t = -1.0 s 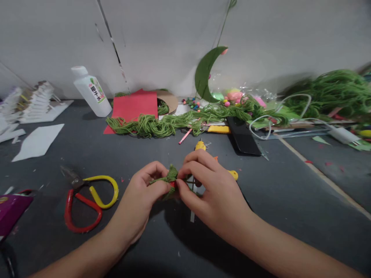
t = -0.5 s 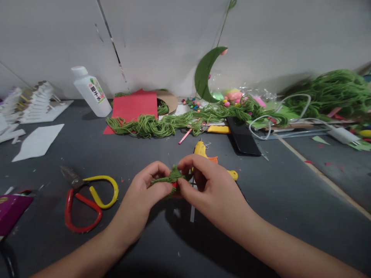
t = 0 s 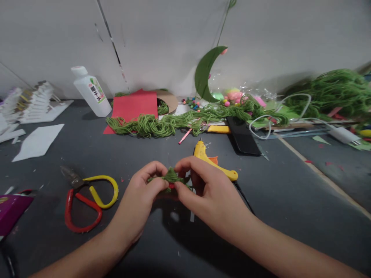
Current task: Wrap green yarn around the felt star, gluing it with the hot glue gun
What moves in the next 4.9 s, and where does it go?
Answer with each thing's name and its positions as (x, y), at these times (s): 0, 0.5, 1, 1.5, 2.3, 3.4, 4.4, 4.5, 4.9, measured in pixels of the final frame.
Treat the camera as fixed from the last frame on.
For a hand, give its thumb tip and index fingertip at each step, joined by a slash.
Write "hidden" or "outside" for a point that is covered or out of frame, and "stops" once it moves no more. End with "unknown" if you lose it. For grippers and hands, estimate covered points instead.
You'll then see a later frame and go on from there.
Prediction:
left hand: (167, 182)/(166, 181) (172, 185)/(171, 183) (170, 182)/(169, 184) (175, 183)/(174, 178) (173, 183)/(170, 181) (174, 187)/(175, 186) (170, 179)/(162, 179) (171, 179)/(163, 180) (173, 187)/(175, 181)
right hand: (181, 183)/(175, 177) (182, 181)/(175, 177) (184, 178)/(176, 170) (185, 176)/(182, 178) (185, 178)/(181, 181) (182, 179)/(179, 169) (181, 179)/(179, 181) (181, 177)/(180, 184) (183, 176)/(180, 171)

